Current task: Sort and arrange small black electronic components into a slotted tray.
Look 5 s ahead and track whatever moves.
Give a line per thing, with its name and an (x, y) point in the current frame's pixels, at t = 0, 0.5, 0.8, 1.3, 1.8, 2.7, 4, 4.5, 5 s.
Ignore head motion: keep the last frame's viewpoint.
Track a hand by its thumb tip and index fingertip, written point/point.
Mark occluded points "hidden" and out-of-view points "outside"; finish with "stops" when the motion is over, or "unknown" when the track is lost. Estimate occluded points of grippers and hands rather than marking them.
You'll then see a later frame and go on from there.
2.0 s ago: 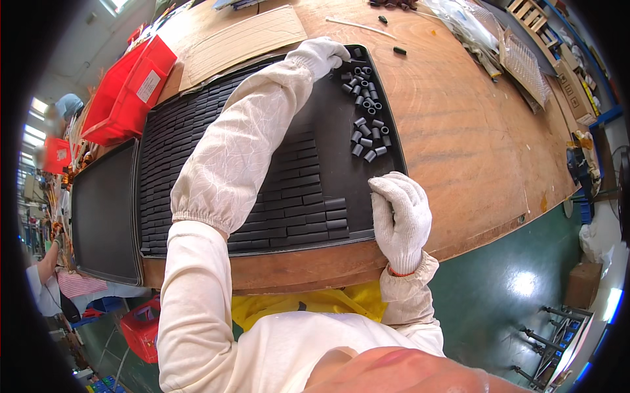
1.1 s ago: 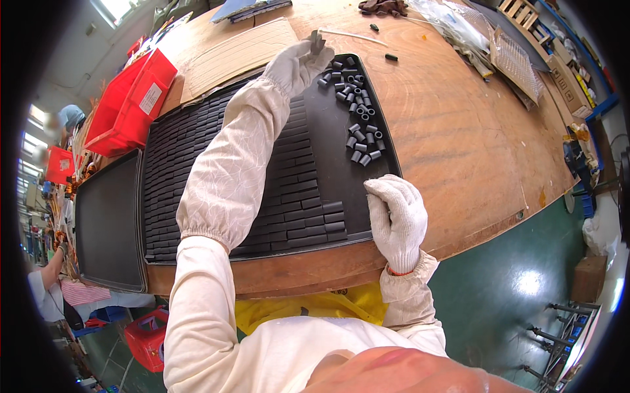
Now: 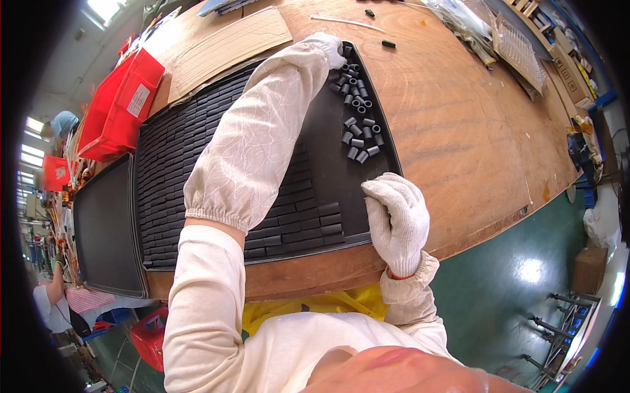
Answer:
small bunch of flat black sleeves: hidden hidden (325, 90) (300, 182) (290, 208) (283, 183) (290, 190) stops
black sleeve: hidden hidden hidden (305, 177) (310, 196) (317, 199) hidden hidden hidden
left hand: (341, 65)/(336, 56) (342, 49)/(335, 40) (314, 86)/(334, 77) (292, 173)/(301, 162) (301, 178)/(313, 174) (268, 147)/(300, 151) (316, 201)/(330, 189) (318, 205)/(327, 192) (321, 207)/(328, 193)

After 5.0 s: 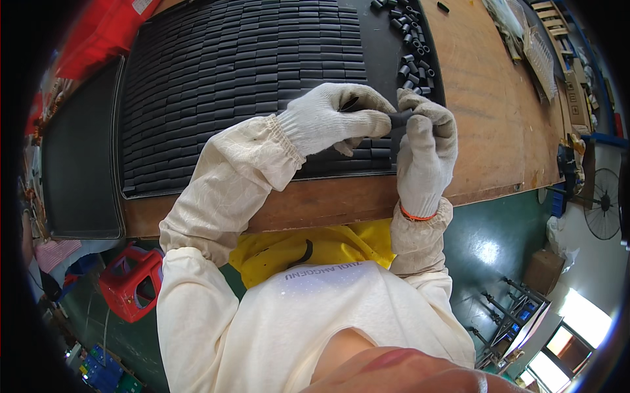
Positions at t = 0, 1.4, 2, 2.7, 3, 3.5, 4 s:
small bunch of flat black sleeves: (349, 103) (354, 134) hidden hidden hidden hidden hidden
black sleeve: hidden hidden (397, 129) (391, 110) (391, 113) (391, 119) (391, 118)
short black tube core: hidden hidden hidden (427, 100) (429, 106) (402, 116) hidden
left hand: (388, 127)/(386, 116) (373, 72)/(379, 136) (395, 132)/(394, 126) (387, 117)/(384, 107) (390, 119)/(384, 106) (391, 126)/(386, 114) (390, 122)/(386, 114)
right hand: (413, 120)/(417, 108) (382, 124)/(387, 102) (404, 128)/(408, 122) (431, 109)/(433, 92) (434, 112)/(438, 100) (403, 125)/(404, 105) (389, 131)/(397, 115)

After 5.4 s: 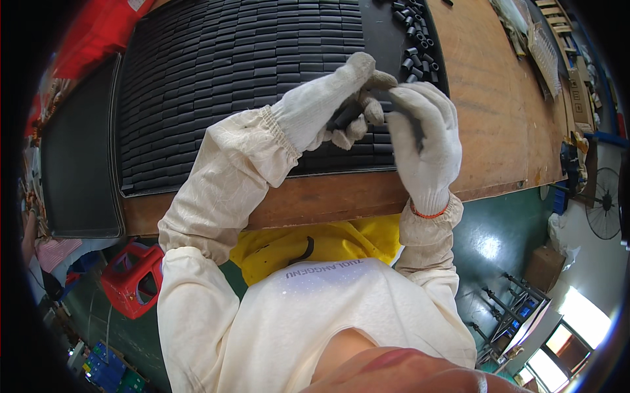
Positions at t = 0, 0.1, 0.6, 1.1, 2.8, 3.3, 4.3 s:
small bunch of flat black sleeves: (345, 115) (345, 122) hidden hidden (339, 102) (351, 112) hidden
black sleeve: hidden hidden hidden (396, 113) (382, 93) hidden hidden
left hand: (361, 48)/(389, 90) (364, 64)/(376, 102) (398, 129)/(392, 121) (392, 112)/(388, 108) (368, 55)/(376, 71) (349, 44)/(383, 78) (396, 122)/(392, 113)
right hand: (392, 113)/(399, 90) (364, 123)/(370, 96) (396, 129)/(402, 119) (436, 114)/(446, 107) (400, 98)/(395, 83) (370, 114)/(376, 88) (398, 119)/(401, 108)

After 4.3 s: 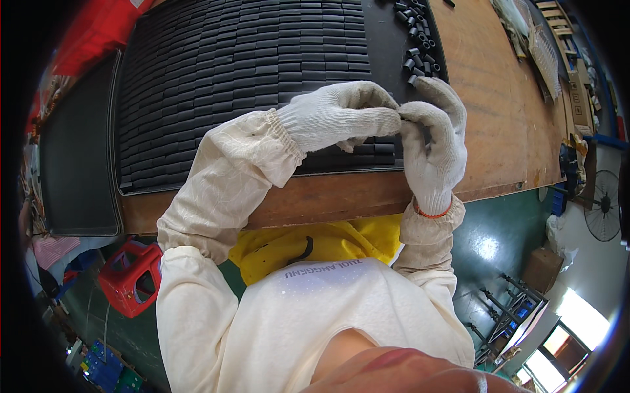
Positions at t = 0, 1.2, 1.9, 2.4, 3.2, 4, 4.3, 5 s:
black sleeve: (399, 111) (398, 105) (398, 108) (376, 87) hidden hidden hidden hidden
short black tube core: hidden hidden hidden hidden hidden (411, 92) (412, 97) (400, 104)
left hand: (399, 122)/(394, 113) (394, 111)/(390, 103) (395, 109)/(391, 105) (365, 66)/(368, 49) (395, 110)/(399, 100) (393, 115)/(396, 103) (389, 108)/(388, 98) (386, 113)/(385, 98)
right hand: (400, 119)/(404, 108) (409, 115)/(416, 96) (400, 115)/(405, 98) (399, 94)/(389, 82) (391, 111)/(391, 96) (417, 97)/(422, 82) (410, 109)/(416, 92) (407, 112)/(405, 93)

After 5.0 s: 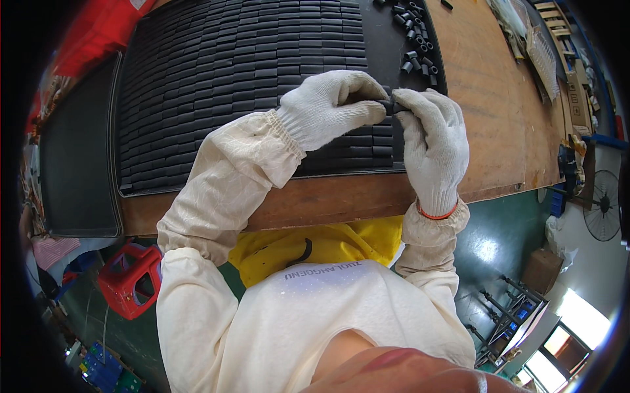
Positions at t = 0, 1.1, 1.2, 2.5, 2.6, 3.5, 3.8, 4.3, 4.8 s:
black sleeve: (389, 105) (401, 84) (396, 80) hidden hidden hidden hidden hidden hidden
left hand: (383, 115)/(382, 100) (375, 77)/(377, 68) (366, 67)/(371, 61) (291, 43)/(301, 27) outside (116, 1)/outside (118, 6)/(117, 5) (119, 8)/(118, 5) (128, 15)/(127, 9)
right hand: (404, 114)/(401, 95) (408, 97)/(409, 80) (410, 87)/(408, 72) (425, 111)/(422, 103) (422, 125)/(420, 117) (398, 143)/(398, 140) (406, 141)/(401, 139) (430, 119)/(431, 113) (427, 120)/(426, 111)

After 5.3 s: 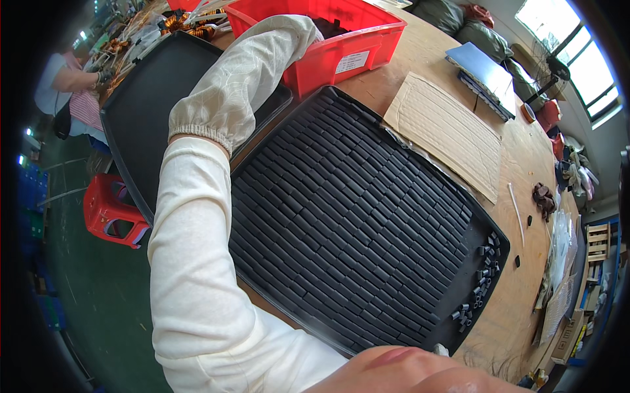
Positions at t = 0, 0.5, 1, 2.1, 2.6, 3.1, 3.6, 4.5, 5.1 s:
handful of flat black sleeves: hidden (333, 15) (366, 104) (372, 214) stops
left hand: (331, 37)/(333, 28) (342, 23)/(348, 15) (375, 129)/(384, 119) (371, 185)/(393, 182) (372, 382)/(384, 372) (376, 388)/(385, 382) outside outside outside

